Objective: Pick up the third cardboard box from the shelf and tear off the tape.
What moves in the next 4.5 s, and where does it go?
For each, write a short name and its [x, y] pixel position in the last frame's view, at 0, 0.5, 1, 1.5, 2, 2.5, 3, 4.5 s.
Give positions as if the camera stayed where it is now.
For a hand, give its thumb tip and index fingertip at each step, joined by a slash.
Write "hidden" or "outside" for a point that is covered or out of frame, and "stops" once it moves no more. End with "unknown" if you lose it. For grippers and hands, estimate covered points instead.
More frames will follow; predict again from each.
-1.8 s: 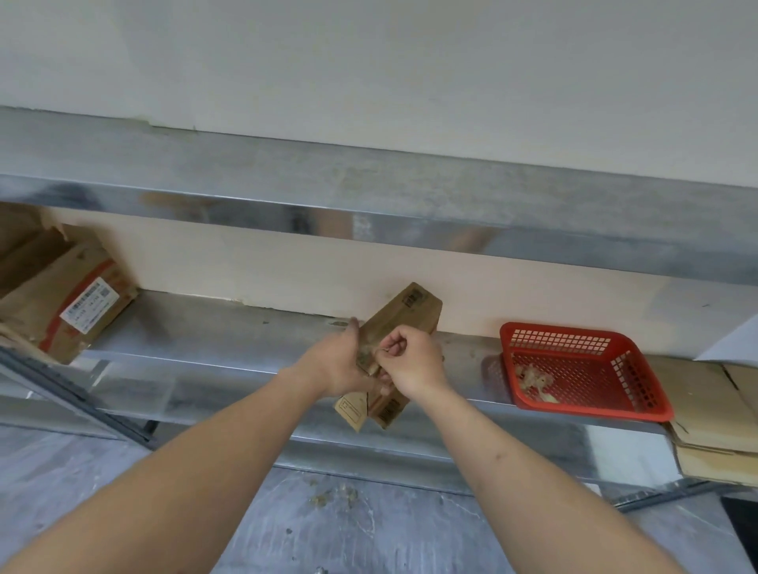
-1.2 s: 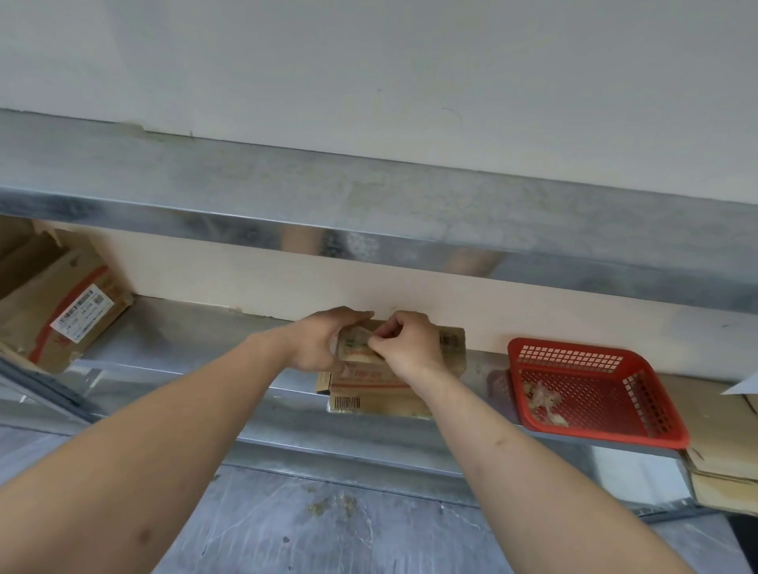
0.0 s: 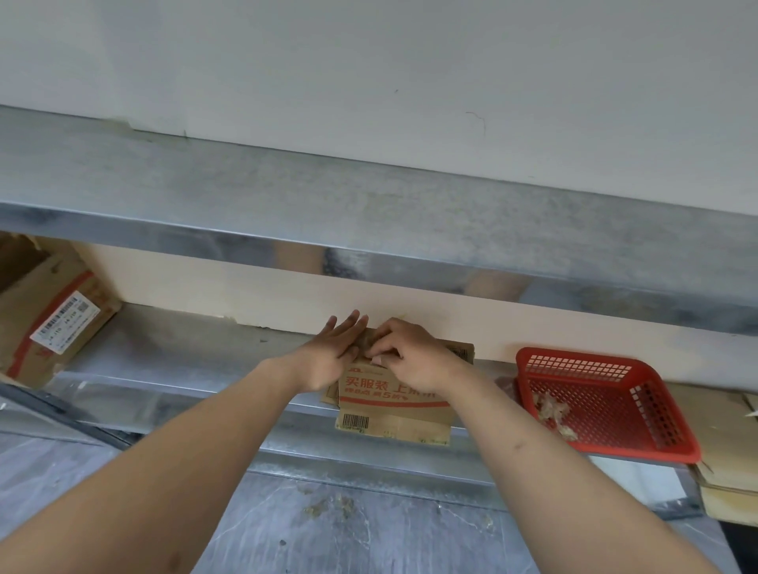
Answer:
strip of clear packing tape: [368, 352] [377, 351] [387, 355] [383, 357] [394, 348] [383, 352] [409, 354] [410, 355]
left hand: [357, 342]/[363, 315] [353, 347]/[359, 316] [355, 348]/[366, 320] [362, 353]/[367, 324] [360, 352]/[367, 323] [367, 357]/[368, 323] [368, 354]/[369, 321] [371, 347]/[396, 331]
right hand: [374, 355]/[365, 357] [377, 351]/[373, 351] [396, 351]/[382, 352] [381, 351]/[388, 359] [399, 346]/[404, 342] [379, 352]/[383, 347] [421, 353]/[421, 350] [411, 355]/[404, 360]

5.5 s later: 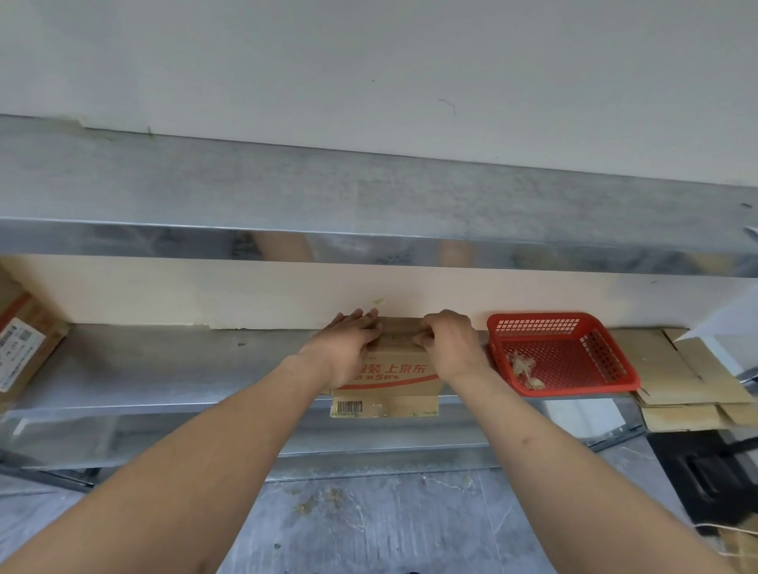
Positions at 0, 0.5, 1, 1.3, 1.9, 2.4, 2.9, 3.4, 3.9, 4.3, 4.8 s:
strip of clear packing tape: [417, 337] [409, 337] [423, 338] [420, 340] [432, 336] [422, 341] [423, 340] [450, 337] [433, 339] stops
left hand: [361, 339]/[380, 319] [376, 347]/[393, 324] [379, 348]/[394, 327] [381, 349]/[394, 330] [379, 349]/[395, 329] [380, 352]/[395, 331] [381, 352]/[397, 331] [380, 346]/[396, 328] [384, 350]/[396, 330] stops
right hand: [423, 334]/[422, 337] [408, 336]/[415, 346] [429, 331]/[437, 339] [422, 338]/[422, 340] [444, 333]/[439, 337] [417, 339]/[420, 340] [420, 337]/[433, 337] [457, 339]/[465, 334] [435, 337]/[426, 335] [439, 342]/[437, 338] [450, 340]/[437, 341]

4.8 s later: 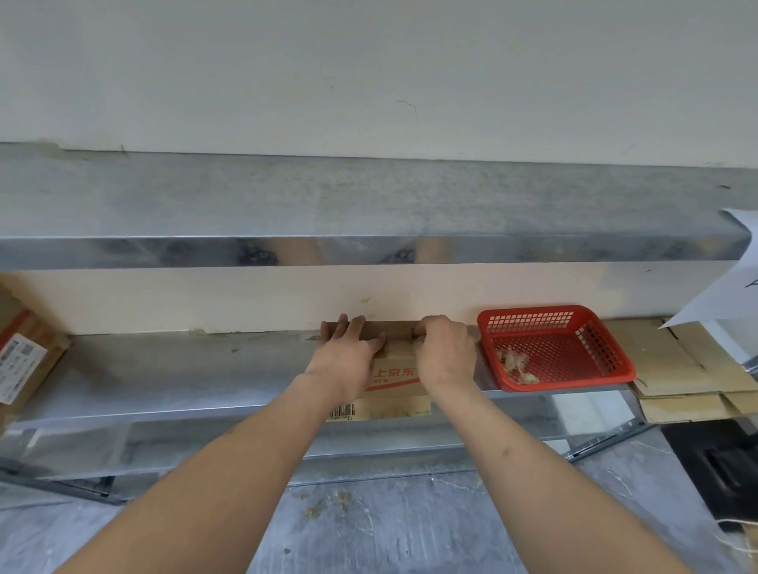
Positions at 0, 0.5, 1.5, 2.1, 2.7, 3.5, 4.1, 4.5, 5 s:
small cardboard box with red Chinese print: [379, 369] [383, 367] [388, 364] [393, 365] [394, 364] [393, 364] [393, 360] [422, 360] [442, 356]
strip of clear packing tape: [418, 337] [451, 334] [455, 346] [446, 345] [456, 344] [444, 352] [445, 356] [489, 335] [506, 348]
left hand: [367, 355]/[382, 331] [367, 350]/[383, 330] [419, 355]/[421, 334] [422, 354]/[422, 339] [424, 349]/[422, 339] [422, 348]/[422, 339] [424, 344]/[422, 334] [447, 362]/[453, 336] [468, 355]/[474, 325]
right hand: [433, 338]/[421, 338] [450, 345]/[450, 332] [461, 339]/[460, 341] [445, 343]/[443, 341] [453, 338]/[449, 335] [445, 344]/[450, 336] [447, 355]/[455, 357] [493, 333]/[486, 322] [522, 346]/[505, 339]

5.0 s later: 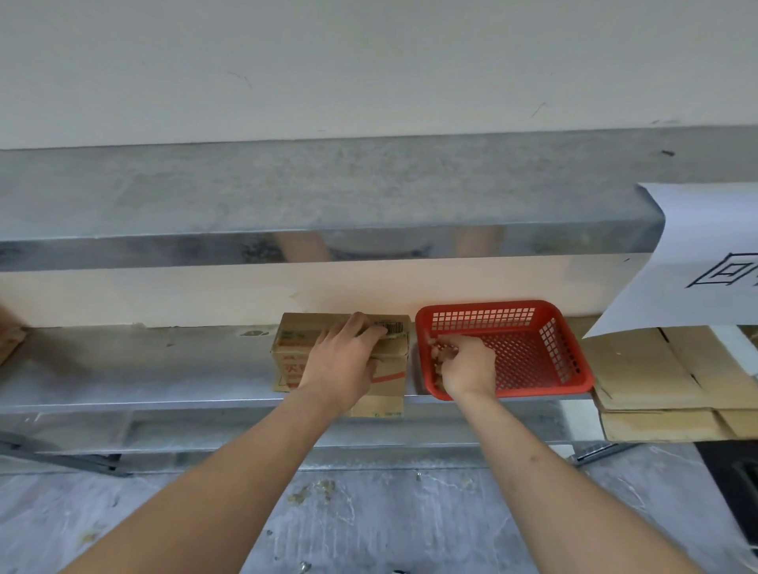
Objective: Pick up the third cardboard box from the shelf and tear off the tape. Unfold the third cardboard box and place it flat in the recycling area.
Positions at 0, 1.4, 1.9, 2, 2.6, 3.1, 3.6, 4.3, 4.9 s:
small cardboard box with red Chinese print: [342, 360] [326, 361] [327, 363] [327, 365] [317, 368] [315, 372] [282, 357] [286, 353] [284, 377]
left hand: [373, 360]/[385, 325] [288, 364]/[280, 326] [285, 366]/[277, 355] [282, 369]/[277, 359] [284, 387]/[280, 350] [272, 390]/[255, 373] [236, 360]/[205, 341] [242, 348]/[227, 334] [242, 383]/[228, 356]
right hand: [452, 348]/[437, 340] [372, 317]/[374, 325] [362, 336]/[362, 306] [362, 343]/[361, 307] [352, 311]/[359, 312] [355, 353]/[366, 336] [362, 305]/[347, 301] [349, 314]/[362, 301] [336, 377]/[340, 350]

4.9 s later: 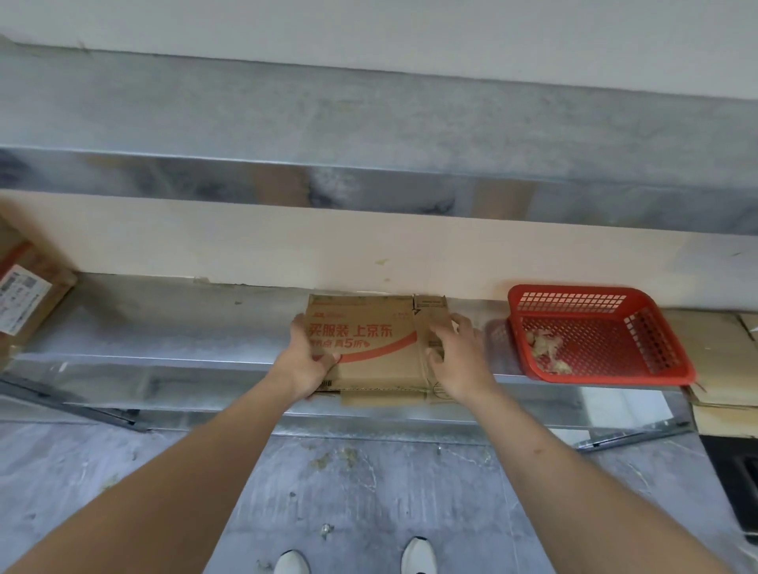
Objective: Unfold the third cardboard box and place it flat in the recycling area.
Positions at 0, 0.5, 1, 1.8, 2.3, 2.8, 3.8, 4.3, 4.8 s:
small cardboard box with red Chinese print: [377, 347] [374, 348] [374, 350] [387, 361] [410, 375] [503, 434] outside outside outside
left hand: [335, 350]/[318, 320] [376, 371]/[365, 330] [330, 378]/[315, 339] [354, 398]/[326, 354] [358, 423]/[332, 362] [428, 500]/[408, 412] outside outside outside/[729, 383]
right hand: [431, 350]/[431, 323] [391, 368]/[414, 329] [412, 367]/[424, 333] [420, 389]/[445, 345] [466, 413]/[489, 362] [592, 529]/[633, 459] outside outside outside

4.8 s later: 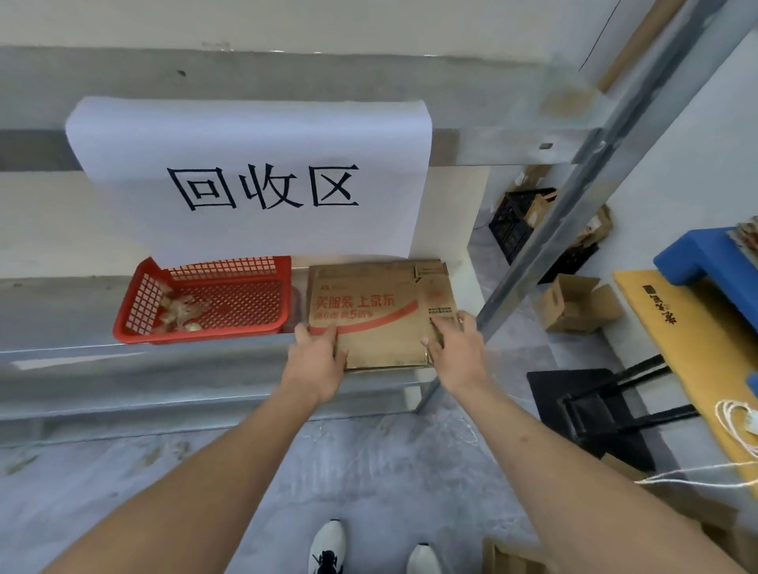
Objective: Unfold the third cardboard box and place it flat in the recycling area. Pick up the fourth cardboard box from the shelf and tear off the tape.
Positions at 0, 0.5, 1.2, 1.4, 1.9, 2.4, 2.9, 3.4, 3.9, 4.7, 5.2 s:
small cardboard box with red Chinese print: [381, 315] [379, 307] [377, 288] [377, 288] [377, 288] [377, 288] [377, 288] hidden hidden hidden hidden
left hand: [343, 348]/[330, 325] [350, 344]/[367, 307] [370, 330]/[369, 302] [369, 337]/[361, 302] [196, 414]/[166, 355] outside unknown
right hand: [427, 337]/[436, 317] [424, 338]/[403, 297] [409, 325]/[388, 302] [395, 327]/[378, 301] [230, 405]/[232, 345] unknown

